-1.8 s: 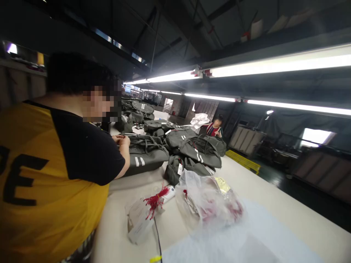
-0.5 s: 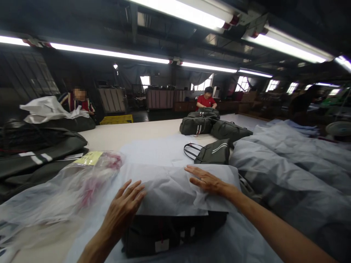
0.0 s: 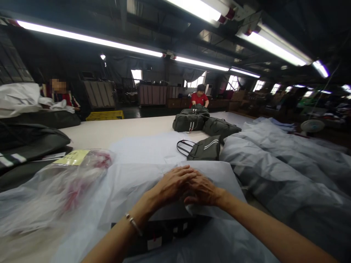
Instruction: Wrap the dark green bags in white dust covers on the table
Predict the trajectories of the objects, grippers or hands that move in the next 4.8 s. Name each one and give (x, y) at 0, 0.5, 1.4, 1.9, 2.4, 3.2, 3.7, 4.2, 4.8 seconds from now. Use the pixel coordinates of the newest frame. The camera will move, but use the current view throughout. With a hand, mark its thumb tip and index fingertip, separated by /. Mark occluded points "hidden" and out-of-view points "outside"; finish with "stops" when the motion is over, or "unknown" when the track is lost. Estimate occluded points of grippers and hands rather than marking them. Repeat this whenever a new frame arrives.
white dust cover sheet: (170, 186) (162, 191) (167, 225) (168, 234) (166, 222) (169, 207) (159, 214) (157, 219) (153, 218)
left hand: (193, 188)/(199, 178) (189, 196)/(195, 183) (192, 200)/(195, 183) (192, 200)/(195, 183) (192, 204)/(196, 186) (154, 211)/(159, 204) unknown
right hand: (183, 203)/(177, 186) outside outside outside outside (190, 168)/(188, 171) stops

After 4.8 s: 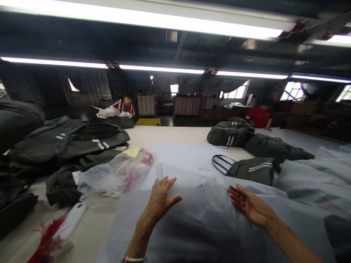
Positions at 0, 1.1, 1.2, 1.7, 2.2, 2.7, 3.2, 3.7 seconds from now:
white dust cover sheet: (195, 223) (208, 210) (202, 208) (201, 207) (203, 211) (218, 208) (259, 202) (242, 207)
left hand: (178, 197)/(175, 182) (199, 189)/(202, 183) (227, 215)/(231, 204) (235, 220)/(234, 196) (234, 220)/(232, 196) (234, 222)/(237, 197) unknown
right hand: (232, 188)/(230, 187) (235, 185)/(233, 184) (235, 184)/(233, 184) (261, 187)/(257, 184) (322, 252)/(314, 250) (320, 235)/(306, 229) (330, 228)/(302, 226) (321, 223)/(304, 219)

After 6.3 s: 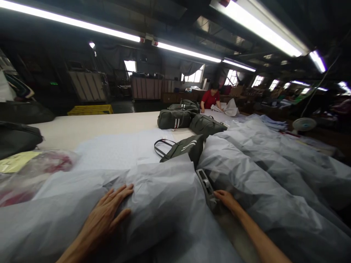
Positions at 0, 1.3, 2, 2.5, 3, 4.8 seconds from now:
white dust cover sheet: (123, 212) (95, 230) (90, 227) (92, 226) (95, 221) (69, 227)
piece of clear tape: hidden hidden (134, 184) (139, 184) (135, 176) hidden
left hand: (129, 209)/(133, 190) (135, 216)/(136, 194) (136, 220)/(137, 193) (136, 221)/(137, 193) (137, 219)/(136, 196) outside/(35, 239)
right hand: (214, 191)/(213, 194) (194, 191)/(199, 194) (135, 187)/(135, 184) (135, 178)/(133, 165) (140, 174)/(142, 165) unknown

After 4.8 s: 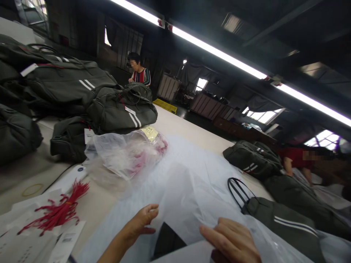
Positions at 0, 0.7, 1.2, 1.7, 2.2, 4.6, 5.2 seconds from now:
white dust cover sheet: (197, 230) (181, 232) (185, 240) (190, 241) (193, 239) hidden outside
dark green duffel bag: (173, 245) (173, 245) (173, 245) (173, 245) (173, 245) hidden outside
left hand: (156, 207)/(158, 207) (127, 224)/(122, 232) (150, 236)/(154, 220) (156, 233)/(150, 205) (159, 209)/(157, 198) unknown

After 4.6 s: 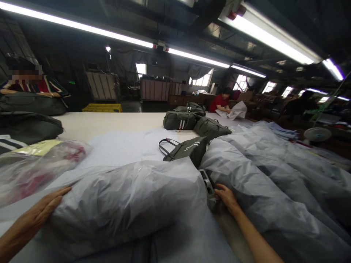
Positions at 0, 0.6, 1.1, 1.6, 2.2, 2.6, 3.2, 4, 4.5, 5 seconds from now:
white dust cover sheet: hidden (136, 206) (93, 212) (68, 217) (39, 216) (48, 210) (54, 205) (74, 200) (72, 199) (75, 203)
dark green duffel bag: hidden (143, 210) (115, 209) (107, 210) stops
piece of clear tape: hidden hidden (102, 182) (60, 192) (35, 204) (54, 189) (73, 182) (83, 183) (76, 186) (68, 189)

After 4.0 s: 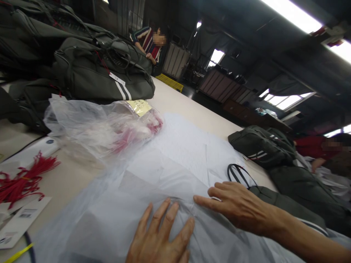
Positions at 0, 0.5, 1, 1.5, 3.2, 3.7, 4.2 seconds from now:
white dust cover sheet: (184, 226) (183, 224) (188, 238) (203, 259) hidden (185, 256) outside
dark green duffel bag: (192, 240) (192, 240) (192, 240) (193, 250) hidden (182, 262) outside
piece of clear tape: (194, 203) (193, 210) (193, 218) stops
left hand: (184, 243)/(194, 221) (179, 241)/(192, 220) (176, 236)/(185, 209) (177, 233)/(178, 193) (142, 204)/(141, 176) (132, 192)/(129, 180) (129, 168)/(126, 158)
right hand: (217, 202)/(196, 199) (199, 189)/(195, 164) (188, 190)/(183, 177) (206, 186)/(193, 179) unknown

